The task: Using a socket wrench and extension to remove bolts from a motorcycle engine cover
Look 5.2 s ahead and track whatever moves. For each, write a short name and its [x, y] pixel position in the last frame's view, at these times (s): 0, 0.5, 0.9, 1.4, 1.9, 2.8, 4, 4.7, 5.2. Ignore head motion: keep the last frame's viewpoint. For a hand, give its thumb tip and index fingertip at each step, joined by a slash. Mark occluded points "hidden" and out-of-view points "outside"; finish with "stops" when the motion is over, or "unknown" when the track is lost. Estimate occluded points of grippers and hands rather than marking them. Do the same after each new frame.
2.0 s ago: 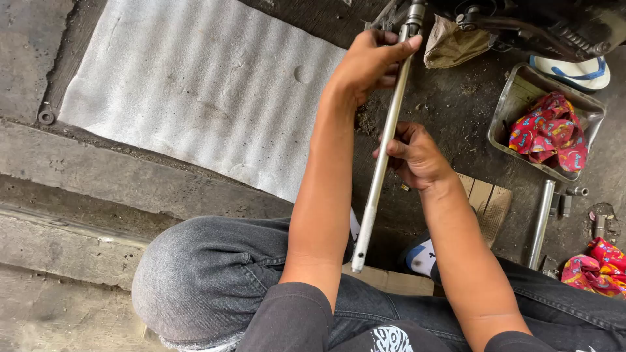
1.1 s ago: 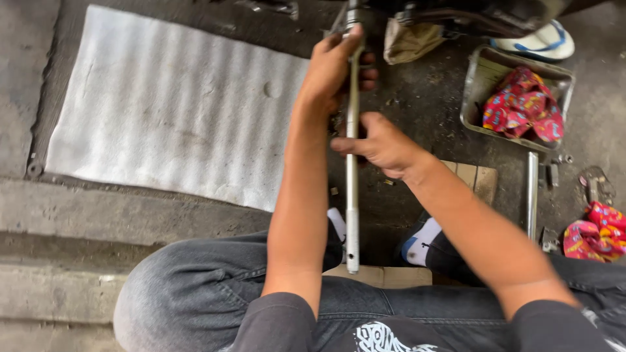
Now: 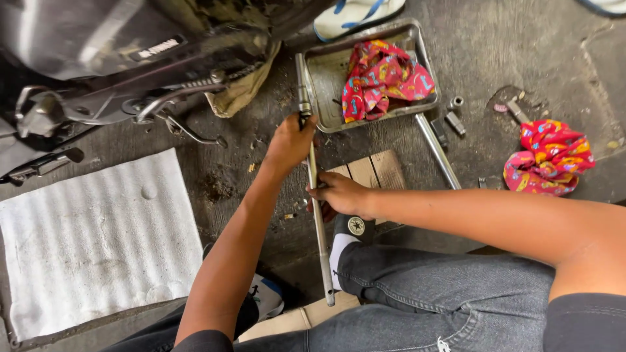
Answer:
long chrome breaker bar wrench: [317, 207] [314, 199] [321, 189] [324, 183] [314, 194] [300, 202] [321, 245] [325, 237] [323, 237]
chrome socket extension: [301, 80] [295, 85] [298, 71] [296, 68] [288, 86] [273, 98] [287, 138] stops
left hand: [323, 119]/[312, 131] [305, 115]/[302, 124] [307, 106]/[303, 112] [309, 106]/[305, 110] [302, 118]/[296, 124] [282, 123]/[281, 132] [174, 115]/[185, 99] [182, 119]/[200, 92] unknown
right hand: [309, 192]/[310, 191] [308, 193]/[305, 189] [320, 183]/[313, 178] [325, 177]/[314, 176] [311, 183]/[306, 185] [303, 198]/[299, 199] [314, 237]/[312, 230] [319, 232]/[317, 224] [315, 234]/[317, 228]

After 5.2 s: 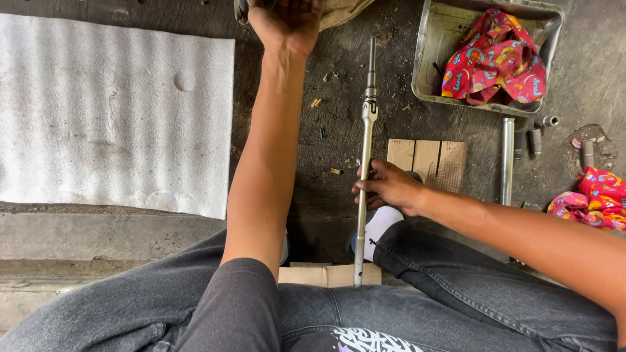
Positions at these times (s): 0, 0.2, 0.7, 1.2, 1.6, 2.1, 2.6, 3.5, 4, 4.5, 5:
long chrome breaker bar wrench: [364, 191] [364, 191] [346, 175] [340, 152] [326, 147] [303, 152] [317, 143] [313, 134] [314, 146] stops
chrome socket extension: [372, 66] [370, 67] [328, 48] [314, 19] [312, 15] [305, 26] [312, 22] [316, 24] [320, 39] [318, 30] [315, 23]
right hand: [358, 186]/[359, 179] [358, 186]/[359, 178] [339, 170]/[338, 163] [333, 152]/[333, 141] [320, 146]/[317, 135] [298, 150]/[297, 137] [313, 143]/[306, 127] [306, 141]/[305, 123] [309, 138]/[304, 124] [312, 134]/[305, 127] [314, 131]/[302, 125]

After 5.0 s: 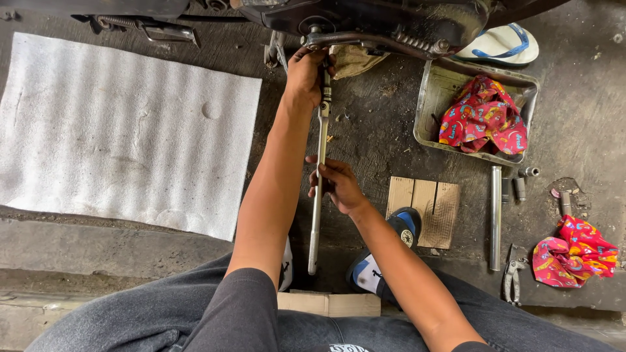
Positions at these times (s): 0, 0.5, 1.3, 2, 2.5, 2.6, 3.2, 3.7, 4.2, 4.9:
long chrome breaker bar wrench: [319, 182] [317, 181] [331, 185] [331, 185] [332, 182] [333, 182] [335, 178] [341, 177] [336, 181] [330, 180]
chrome socket extension: [327, 76] [327, 74] [344, 77] [345, 76] [330, 71] [329, 70] [330, 68] [331, 68] [331, 71] [333, 64]
left hand: [322, 49]/[324, 45] [322, 45]/[323, 41] [326, 31]/[327, 30] [327, 27]/[328, 29] [321, 30]/[324, 37] [319, 37]/[319, 32] [322, 40]/[324, 38] [323, 43]/[325, 35] [325, 46]/[328, 41] [349, 84]/[342, 93]
right hand: [319, 166]/[308, 160] [313, 162]/[307, 156] [326, 162]/[323, 171] [323, 161]/[323, 170] [330, 159]/[319, 168] [331, 158]/[319, 167] [336, 150]/[322, 164] [343, 147]/[340, 169] [339, 149]/[335, 166] [335, 145]/[325, 163]

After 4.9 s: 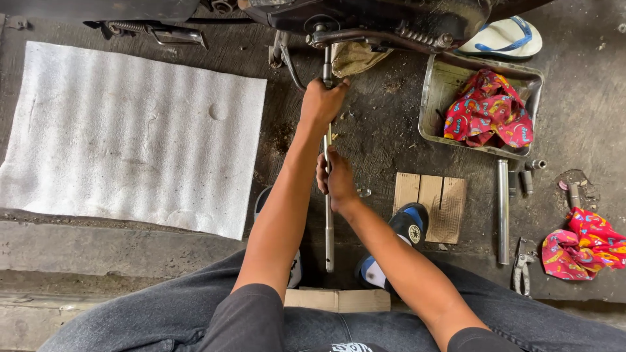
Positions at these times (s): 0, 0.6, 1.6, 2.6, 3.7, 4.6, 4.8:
long chrome breaker bar wrench: [328, 182] [326, 185] [328, 189] [366, 181] [259, 193] [178, 180] [254, 178]
chrome socket extension: [328, 65] [331, 67] [329, 74] [377, 86] [403, 192] [485, 168] [438, 167]
left hand: [346, 85]/[338, 94] [347, 75]/[337, 92] [339, 100]/[330, 98] [398, 133]/[384, 138] [388, 207]/[380, 192] [315, 181]/[300, 175] [355, 190]/[347, 174]
right hand: [332, 147]/[321, 165] [333, 153]/[322, 164] [319, 170]/[328, 166] [398, 191]/[401, 187] [407, 198]/[411, 191] [481, 177]/[508, 185] [459, 186]/[456, 157]

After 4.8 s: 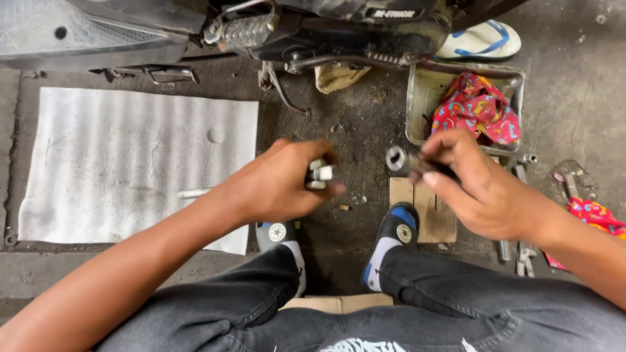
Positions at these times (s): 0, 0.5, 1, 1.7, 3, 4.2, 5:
long chrome breaker bar wrench: [245, 186] [369, 180] [393, 176] [398, 179] [507, 208] [528, 232] [528, 232]
chrome socket extension: [413, 164] [377, 131] [380, 126] [381, 195] [439, 201] [434, 166] [402, 76]
short dark socket: [511, 182] [511, 182] [511, 182] [511, 182] [511, 182] [511, 180] [408, 125]
left hand: [336, 190]/[329, 176] [382, 168]/[396, 82] [401, 126]/[402, 129] [390, 96]/[398, 102] [445, 220]/[441, 212] [443, 187]/[434, 187] [417, 102]/[404, 106]
right hand: [434, 180]/[428, 154] [389, 162]/[406, 148] [375, 153]/[388, 134] [366, 189]/[366, 188] [493, 220]/[498, 211] [492, 185]/[493, 175] [403, 125]/[394, 125]

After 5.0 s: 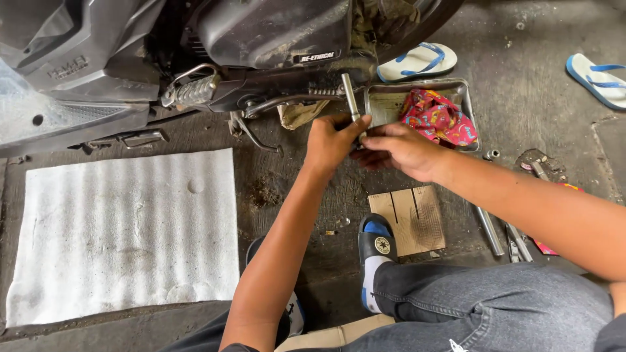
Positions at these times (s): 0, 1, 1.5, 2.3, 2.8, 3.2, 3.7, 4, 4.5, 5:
chrome socket extension: [351, 102] [341, 63] [337, 59] [313, 124] [309, 125] [309, 124] [310, 117] [303, 123] [304, 111] [314, 128]
short dark socket: [362, 140] [363, 86] [356, 85] [319, 147] [311, 145] [312, 137] [306, 138] [303, 139] [307, 140] [312, 141]
left hand: [368, 119]/[361, 125] [352, 104]/[349, 95] [361, 103]/[340, 100] [313, 126]/[306, 121] [311, 117]/[306, 115] [300, 113]/[300, 115] [311, 116]/[310, 117] [309, 112]/[308, 115] [317, 116]/[310, 118] [319, 128]/[314, 125]
right hand: [364, 141]/[358, 143] [352, 97]/[346, 101] [337, 100]/[341, 100] [320, 144]/[313, 154] [319, 145]/[317, 149] [319, 127]/[313, 137] [305, 129]/[306, 135] [319, 142]/[305, 133] [302, 133]/[313, 134] [316, 155]/[330, 156]

